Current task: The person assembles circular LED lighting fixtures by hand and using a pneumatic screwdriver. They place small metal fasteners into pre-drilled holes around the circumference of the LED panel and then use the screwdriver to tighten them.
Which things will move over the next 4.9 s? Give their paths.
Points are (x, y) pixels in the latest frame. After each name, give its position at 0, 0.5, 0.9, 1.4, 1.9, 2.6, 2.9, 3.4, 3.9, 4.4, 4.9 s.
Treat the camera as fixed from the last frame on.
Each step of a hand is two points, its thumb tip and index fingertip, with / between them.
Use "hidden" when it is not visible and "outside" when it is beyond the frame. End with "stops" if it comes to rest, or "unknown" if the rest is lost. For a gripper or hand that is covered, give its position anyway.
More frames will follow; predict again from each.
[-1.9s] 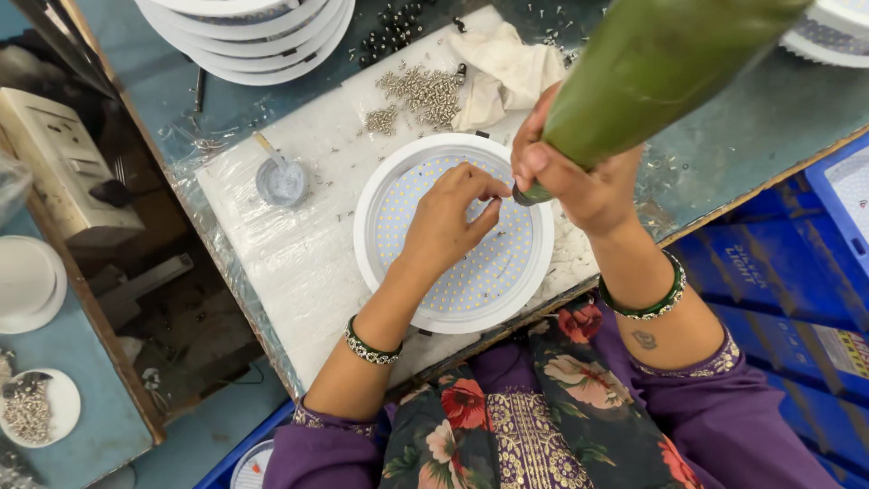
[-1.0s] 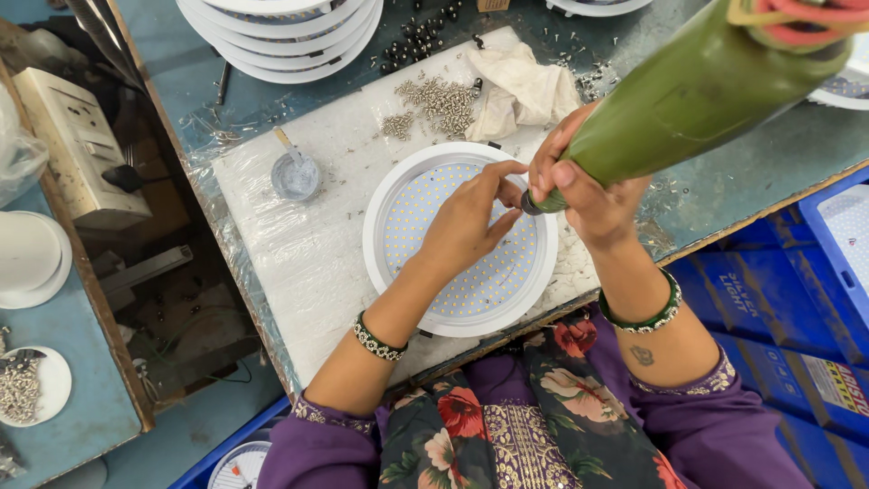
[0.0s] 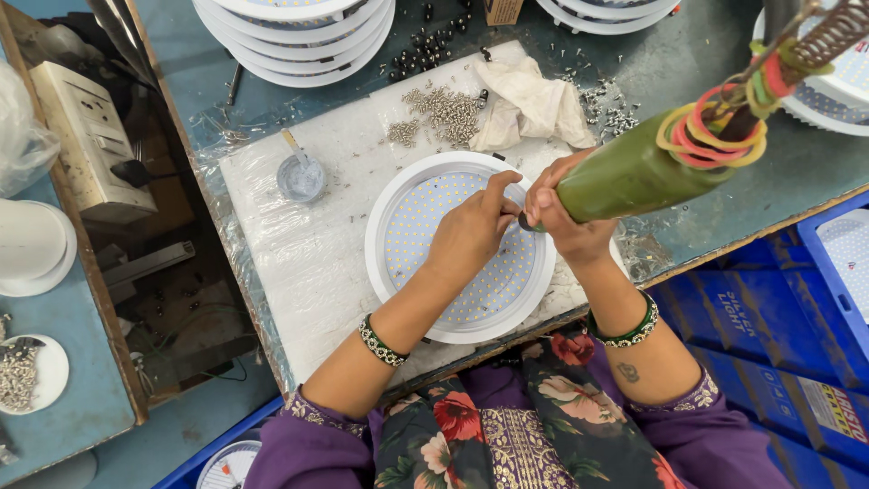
green pneumatic screwdriver: (641, 177) (629, 152) (683, 113) (797, 105) (730, 110) (735, 115) (747, 119) (733, 124) (672, 115) (611, 111) (693, 111)
left hand: (516, 218)/(514, 177) (513, 221)/(515, 192) (517, 249)/(521, 227) (453, 183)/(447, 176) (405, 202)/(396, 186) (482, 238)/(473, 232) (474, 240)/(478, 231) (426, 212)/(423, 202) (430, 220)/(436, 209) (429, 225)/(434, 216) (430, 228)/(440, 220)
right hand: (539, 187)/(557, 178) (538, 183)/(549, 182) (560, 175)/(573, 161) (648, 165)/(660, 157) (599, 180)/(613, 166) (608, 177)/(616, 169) (611, 185)/(622, 172) (609, 180)/(621, 170) (566, 171)/(579, 161) (529, 156)/(542, 145) (595, 159)/(608, 148)

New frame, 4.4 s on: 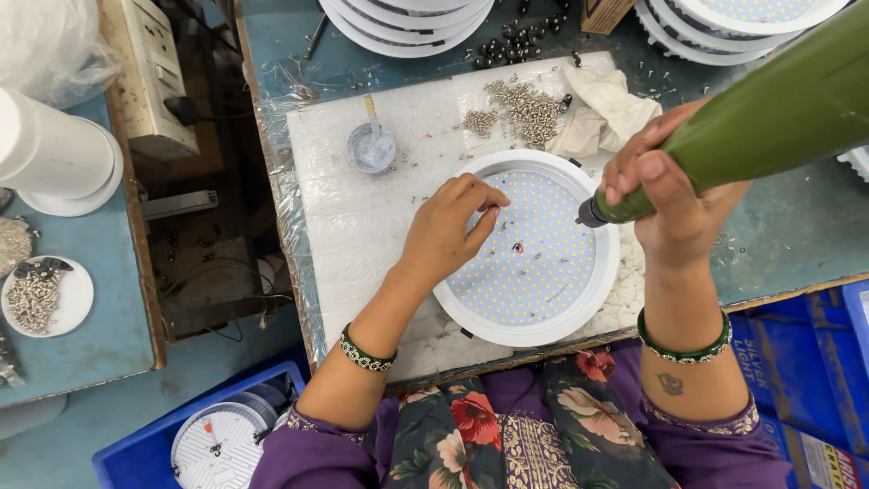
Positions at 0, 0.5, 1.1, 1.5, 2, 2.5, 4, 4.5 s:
green pneumatic screwdriver: (754, 125) (833, 140) outside outside outside (838, 148) (811, 97) (765, 93)
left hand: (493, 212)/(502, 203) (494, 215)/(505, 209) (506, 208)/(499, 203) (502, 207)/(495, 204) (509, 227)/(512, 218) (508, 215)/(511, 199) (521, 227)/(524, 218) (531, 223)/(526, 185)
right hand: (651, 157)/(657, 149) (713, 171)/(721, 164) (752, 202)/(768, 190) (758, 202)/(771, 190) (748, 200)/(764, 186) (712, 168)/(724, 160) (656, 154)/(660, 141) (604, 163)/(612, 148)

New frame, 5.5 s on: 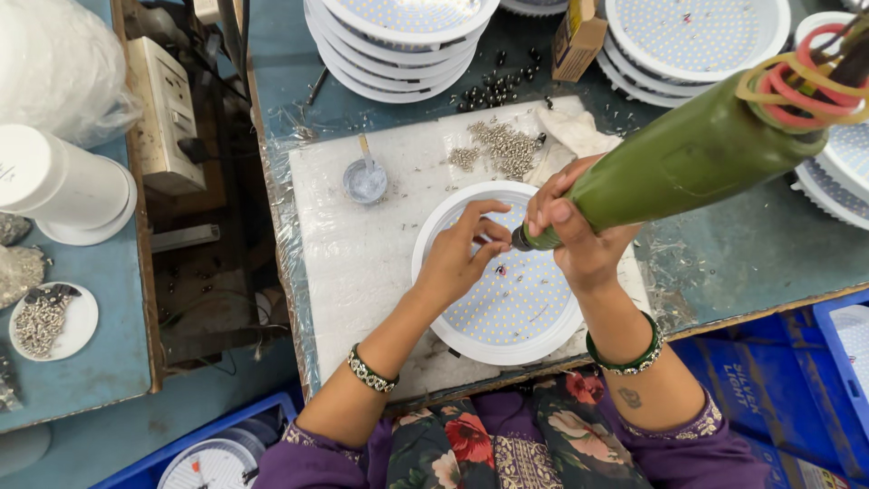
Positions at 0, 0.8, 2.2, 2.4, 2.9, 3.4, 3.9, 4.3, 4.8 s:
green pneumatic screwdriver: (679, 163) (685, 168) (654, 207) (647, 206) (638, 202) (644, 218) (688, 205) (708, 209) (686, 211)
small silver screw: hidden (512, 243) (492, 245) (490, 242) hidden hidden hidden hidden hidden
left hand: (506, 245)/(503, 209) (506, 242)/(498, 209) (494, 248)/(500, 210) (494, 244)/(498, 208) (494, 235)/(492, 205) (494, 234)/(493, 207) (498, 256)/(502, 248) (515, 260)/(513, 236) (514, 258)/(510, 225)
right hand: (559, 205)/(569, 183) (581, 199)/(584, 184) (568, 226)/(570, 204) (560, 225)/(564, 203) (541, 207)/(561, 201) (556, 218)/(574, 210) (595, 210)/(613, 207) (599, 218)/(610, 212) (595, 217)/(606, 208)

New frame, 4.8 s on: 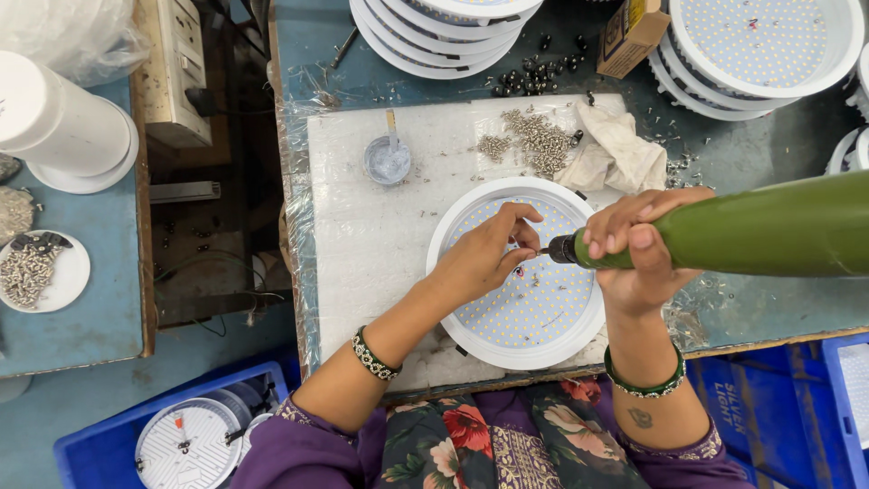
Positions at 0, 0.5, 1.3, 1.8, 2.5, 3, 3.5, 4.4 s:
green pneumatic screwdriver: (747, 234) (739, 239) (723, 243) (700, 229) (687, 215) (672, 201) (649, 204) (656, 211)
small silver screw: (540, 251) (540, 250) (533, 246) (518, 239) (514, 237) hidden hidden hidden
left hand: (533, 253)/(533, 218) (528, 248)/(528, 210) (521, 246)/(525, 209) (510, 240)/(524, 196) (514, 234)/(514, 181) (516, 228)/(510, 181) (511, 225)/(504, 182) (506, 221)/(498, 182)
right hand: (642, 227)/(652, 217) (643, 229)/(653, 220) (635, 234)/(644, 223) (602, 225)/(614, 212) (580, 209)/(599, 204) (563, 202)/(583, 200) (546, 206)/(565, 200) (549, 210)/(569, 204)

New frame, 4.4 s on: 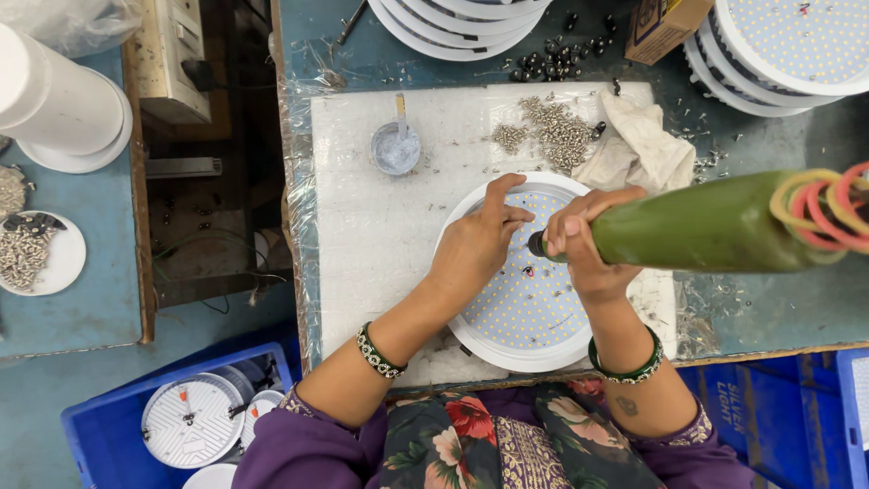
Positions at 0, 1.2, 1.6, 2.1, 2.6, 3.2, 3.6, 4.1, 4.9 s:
green pneumatic screwdriver: (690, 227) (812, 249) (832, 290) outside (830, 295) (818, 276) (665, 196) (642, 195) (631, 178)
left hand: (521, 222)/(515, 181) (542, 295)/(538, 283) (554, 294)/(552, 276) (565, 290)/(570, 284) (566, 293)/(572, 259) (557, 269)/(565, 229) (531, 236)/(540, 195) (523, 224)/(532, 190) (513, 212)/(511, 197)
right hand: (571, 217)/(593, 212) (657, 256)/(683, 252) (675, 286)/(706, 279) (716, 283)/(748, 274) (671, 286)/(694, 271) (663, 263)/(687, 245) (590, 186)/(598, 197) (585, 183)/(597, 182) (552, 167)/(565, 172)

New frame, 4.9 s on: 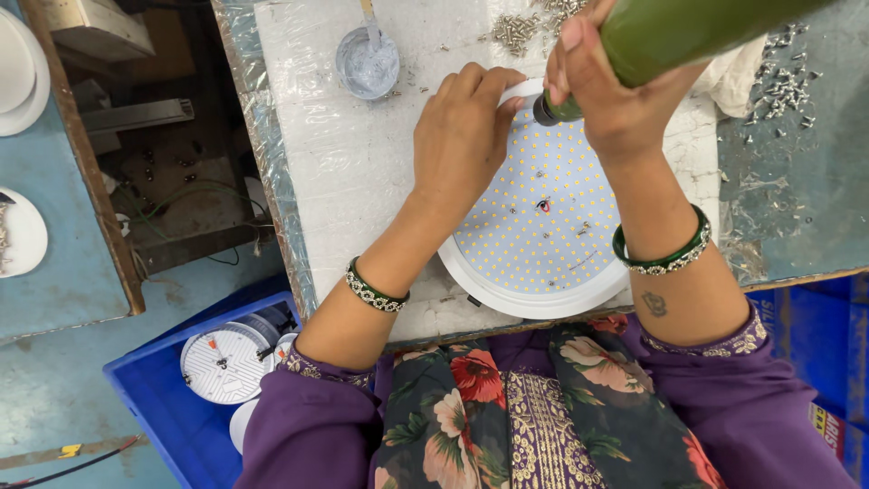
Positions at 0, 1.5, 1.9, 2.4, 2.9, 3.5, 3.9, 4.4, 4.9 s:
green pneumatic screwdriver: (686, 27) (723, 33) (728, 36) (783, 22) outside outside outside outside outside
left hand: (519, 100)/(516, 78) (505, 106)/(515, 85) (506, 102)/(517, 83) (507, 101)/(518, 83) (516, 98)/(525, 80) (588, 104)/(591, 54) (728, 123)/(733, 109) (732, 123)/(725, 110) (578, 159)/(573, 145)
right hand: (569, 24)/(588, 30) (569, 42)/(603, 35) (566, 54)/(601, 46) (625, 34)/(661, 28) (716, 12)/(752, 15) outside outside outside (831, 176)/outside

